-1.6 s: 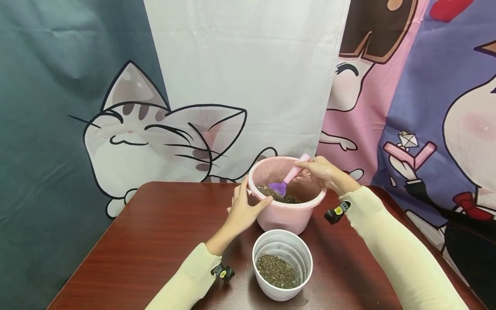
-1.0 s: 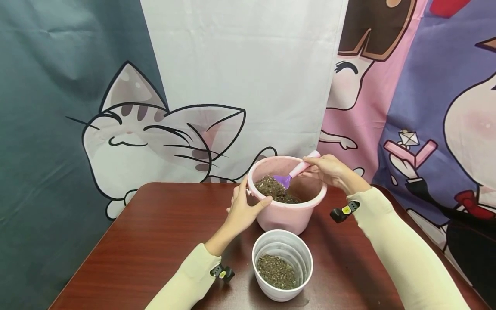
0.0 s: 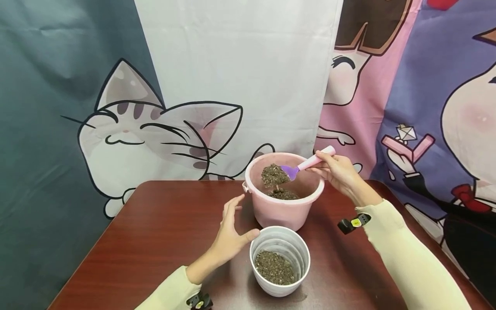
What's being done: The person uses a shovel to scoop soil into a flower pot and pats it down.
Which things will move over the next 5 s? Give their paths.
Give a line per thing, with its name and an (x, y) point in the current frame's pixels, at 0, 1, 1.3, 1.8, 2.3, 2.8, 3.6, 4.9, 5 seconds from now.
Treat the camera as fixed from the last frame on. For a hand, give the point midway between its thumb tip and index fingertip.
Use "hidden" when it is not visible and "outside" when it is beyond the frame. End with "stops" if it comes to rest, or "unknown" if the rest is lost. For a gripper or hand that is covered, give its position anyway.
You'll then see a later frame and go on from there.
purple shovel with pink handle: (297, 170) (307, 206) (305, 230) (303, 234) (303, 229) (302, 228) (312, 209) (295, 166) (292, 168)
left hand: (251, 212) (267, 251) (267, 252) (267, 252) (267, 252) (267, 252) (263, 238) (255, 180) (256, 179)
right hand: (313, 155) (330, 189) (327, 211) (320, 217) (315, 213) (316, 211) (330, 185) (307, 155) (304, 155)

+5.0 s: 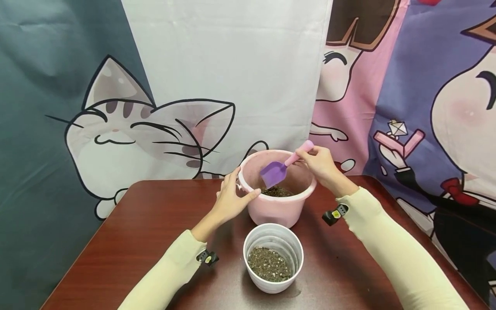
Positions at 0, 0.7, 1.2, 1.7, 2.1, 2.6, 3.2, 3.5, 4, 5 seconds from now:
purple shovel with pink handle: (285, 165) (276, 176) (275, 177) (270, 182) (269, 183) (269, 185) (268, 185) (269, 186) (270, 187) (279, 174)
right hand: (297, 152) (281, 162) (278, 166) (271, 172) (272, 175) (274, 178) (271, 176) (273, 178) (274, 172) (287, 157)

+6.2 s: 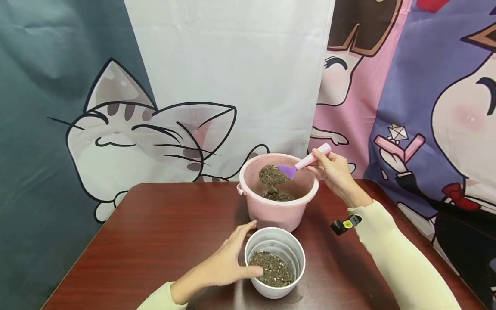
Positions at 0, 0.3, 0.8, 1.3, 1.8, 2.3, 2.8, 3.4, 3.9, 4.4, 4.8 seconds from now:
purple shovel with pink handle: (295, 169) (296, 170) (299, 173) (303, 172) (307, 186) (302, 226) (297, 236) (297, 234) (298, 230) (302, 225) (308, 197)
left hand: (259, 244) (263, 256) (263, 256) (264, 256) (263, 255) (263, 255) (263, 255) (263, 254) (263, 254) (262, 255) (253, 226)
right hand: (312, 153) (314, 157) (318, 161) (326, 160) (331, 172) (327, 205) (316, 219) (314, 218) (314, 213) (318, 201) (330, 174)

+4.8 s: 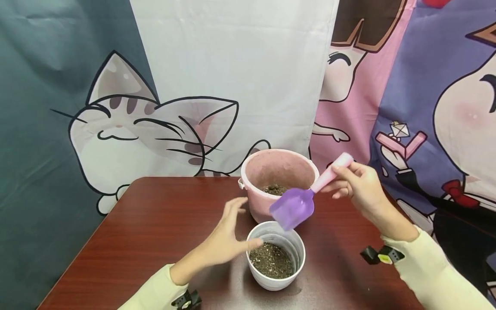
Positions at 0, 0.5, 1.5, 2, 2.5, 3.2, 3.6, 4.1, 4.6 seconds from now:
purple shovel with pink handle: (309, 193) (303, 160) (276, 172) (276, 177) (275, 179) (272, 184) (273, 186) (274, 189) (275, 186)
left hand: (255, 220) (253, 184) (254, 179) stops
right hand: (331, 170) (324, 146) (281, 157) (280, 163) (279, 165) (276, 170) (279, 176) (279, 176) (281, 169)

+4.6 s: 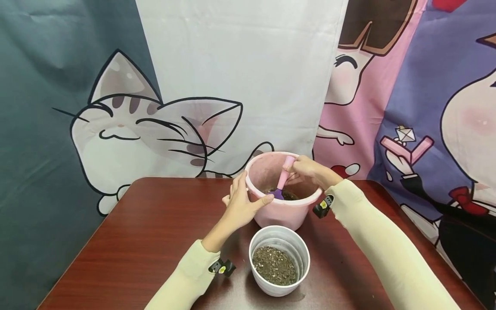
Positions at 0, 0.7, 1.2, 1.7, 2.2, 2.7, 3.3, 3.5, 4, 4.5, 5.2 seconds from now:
purple shovel with pink handle: (279, 189) (282, 181) (287, 176) (292, 170) (298, 167) (303, 171) (309, 173) (311, 172) (317, 181) (315, 224) (312, 226)
left hand: (259, 183) (258, 183) (259, 183) (259, 183) (257, 185) (257, 216) (268, 252) stops
right hand: (285, 172) (291, 163) (297, 158) (305, 153) (314, 154) (322, 158) (331, 163) (335, 163) (343, 170) (342, 207) (335, 211)

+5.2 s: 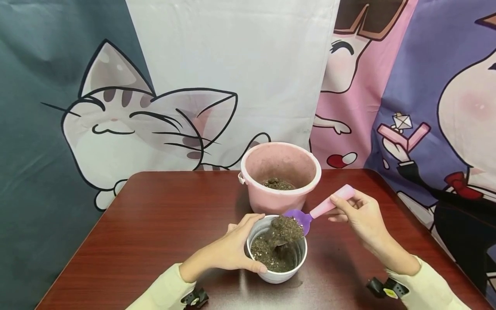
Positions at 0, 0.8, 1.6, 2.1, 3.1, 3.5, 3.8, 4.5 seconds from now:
purple shovel with pink handle: (309, 216) (312, 212) (314, 203) (313, 161) (276, 166) (276, 171) (276, 170) (274, 180)
left hand: (265, 242) (266, 242) (263, 238) (254, 200) (254, 176) stops
right hand: (331, 200) (334, 197) (337, 182) (335, 146) (283, 150) (280, 158) (282, 154) (279, 161)

